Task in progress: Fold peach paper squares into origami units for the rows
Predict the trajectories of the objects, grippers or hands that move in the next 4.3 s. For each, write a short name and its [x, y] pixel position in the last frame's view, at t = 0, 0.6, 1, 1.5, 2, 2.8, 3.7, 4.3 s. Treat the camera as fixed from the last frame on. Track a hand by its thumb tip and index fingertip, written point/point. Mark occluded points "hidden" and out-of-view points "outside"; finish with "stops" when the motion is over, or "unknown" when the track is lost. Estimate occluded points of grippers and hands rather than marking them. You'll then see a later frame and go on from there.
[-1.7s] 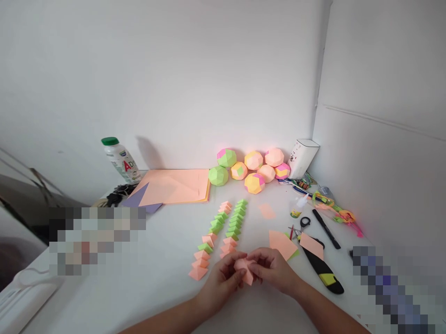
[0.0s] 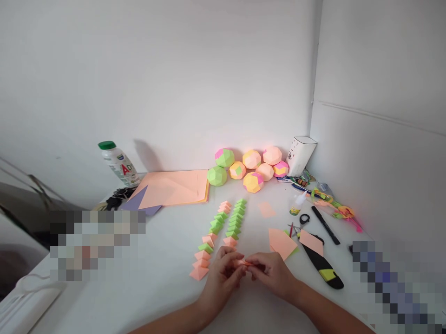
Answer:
left hand: [245, 265]/[245, 261] [244, 266]/[247, 273] [245, 267]/[247, 276] [244, 267]/[245, 279] [244, 270]/[242, 282] [242, 262]/[234, 287] [242, 256]/[245, 277] [242, 256]/[245, 275]
right hand: [247, 266]/[243, 272] [247, 266]/[246, 264] [247, 267]/[246, 270] [247, 268]/[247, 275] [248, 275]/[251, 282] [253, 256]/[253, 265] [252, 275]/[244, 264] [252, 271]/[249, 263]

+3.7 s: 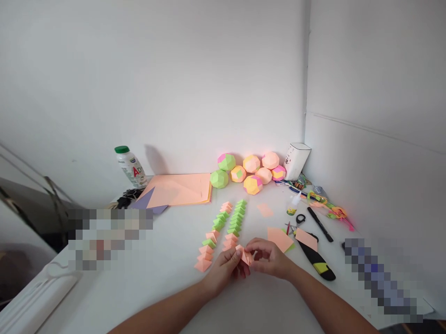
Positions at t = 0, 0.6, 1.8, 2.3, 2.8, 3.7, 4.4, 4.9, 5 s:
left hand: [242, 247]/[245, 267] [242, 247]/[245, 266] [247, 250]/[241, 261] [247, 254]/[250, 259] [249, 258]/[251, 262] [249, 257]/[242, 271] [244, 253]/[241, 270] [243, 248]/[246, 254] [244, 251]/[247, 251]
right hand: [251, 264]/[244, 255] [251, 261]/[249, 255] [249, 262]/[241, 265] [247, 256]/[250, 260] [246, 259]/[252, 258] [248, 261]/[253, 265] [249, 256]/[255, 260] [249, 259]/[249, 264] [249, 259]/[248, 264]

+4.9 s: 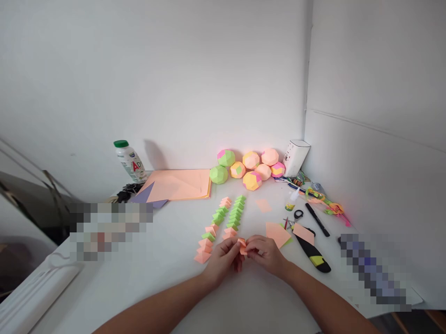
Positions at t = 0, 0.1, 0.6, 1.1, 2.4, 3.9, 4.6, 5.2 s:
left hand: [242, 241]/[245, 247] [243, 243]/[245, 244] [243, 252]/[247, 244] [247, 253]/[250, 244] unknown
right hand: [247, 252]/[247, 256] [247, 251]/[246, 256] [247, 254]/[249, 257] [245, 249]/[250, 247] [248, 251]/[242, 242] [246, 255]/[248, 258] [245, 252]/[251, 244] [250, 260]/[245, 244]

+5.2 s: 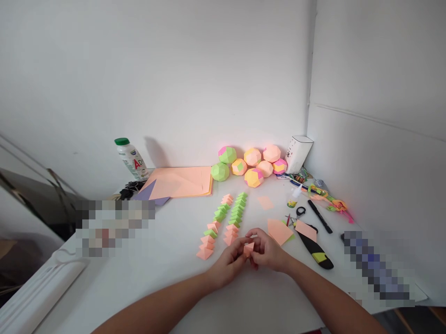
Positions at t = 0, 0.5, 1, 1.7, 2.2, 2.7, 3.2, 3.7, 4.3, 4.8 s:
peach paper origami unit: [249, 248] [246, 248] [247, 241] [242, 250] [231, 246] [228, 243] stops
peach paper square: [281, 232] [281, 232] [281, 232] [281, 232] [281, 232] [281, 232] [276, 232] [276, 235] [277, 239] [253, 254]
left hand: [250, 253]/[256, 242] [241, 255]/[249, 235] [242, 240]/[240, 246] [263, 296]/[256, 296] [255, 281]/[261, 264] [253, 282]/[258, 266] [256, 278]/[261, 266] [261, 311]/[265, 267] [266, 292]/[267, 259] [253, 245]/[248, 262]
right hand: [253, 257]/[247, 241] [252, 247]/[245, 247] [248, 243]/[252, 248] [247, 247]/[248, 250] [239, 246]/[238, 251] [245, 239]/[244, 242] [278, 239]/[276, 226] [285, 232]/[279, 225] [284, 226]/[283, 223] [260, 245]/[256, 243]

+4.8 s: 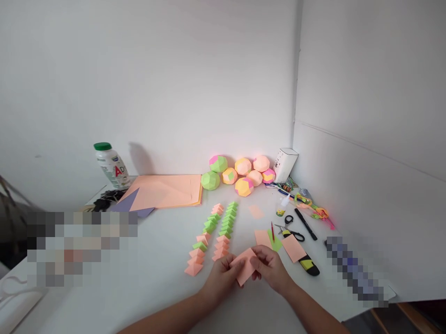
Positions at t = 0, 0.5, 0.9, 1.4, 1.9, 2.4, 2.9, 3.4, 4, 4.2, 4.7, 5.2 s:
peach paper square: [245, 265] [245, 261] [242, 266] [241, 254] [243, 259] [243, 259] [243, 260] [244, 263] [244, 264] [244, 265] [241, 259] [246, 256]
left hand: [245, 256]/[240, 274] [242, 252]/[238, 265] [240, 251]/[236, 267] [242, 255]/[241, 268] [244, 262]/[242, 271] [245, 261]/[242, 271] [245, 262]/[237, 274] [247, 268]/[246, 284] [246, 271]/[239, 286] [246, 275]/[237, 287] [244, 265]/[237, 280] [244, 263]/[234, 274]
right hand: [252, 256]/[248, 254] [255, 259]/[248, 252] [253, 269]/[246, 266] [243, 256]/[248, 267] [246, 256]/[245, 251] [245, 256]/[249, 265] [245, 257]/[249, 268] [246, 260]/[250, 273] [245, 275]/[242, 261] [246, 278]/[242, 263] [248, 265]/[244, 255] [248, 258]/[248, 262]

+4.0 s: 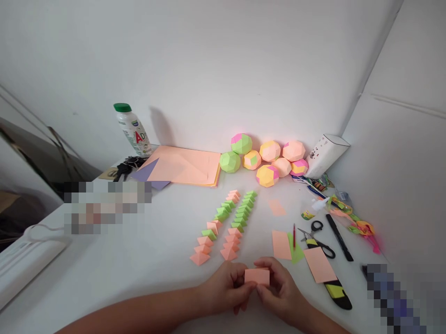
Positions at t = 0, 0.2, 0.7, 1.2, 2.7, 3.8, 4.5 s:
peach paper square: [257, 276] [257, 277] [254, 269] [262, 269] [256, 268] stops
left hand: [259, 285]/[247, 297] [258, 288]/[245, 299] [257, 276]/[245, 290] [257, 275]/[243, 281] [255, 271]/[252, 264] [251, 256]/[250, 267] [260, 275]/[255, 279]
right hand: [257, 287]/[254, 268] [257, 289]/[254, 269] [261, 276]/[258, 261] [264, 272]/[261, 272] [260, 274]/[252, 264] [258, 282]/[254, 275] [257, 278]/[257, 284]

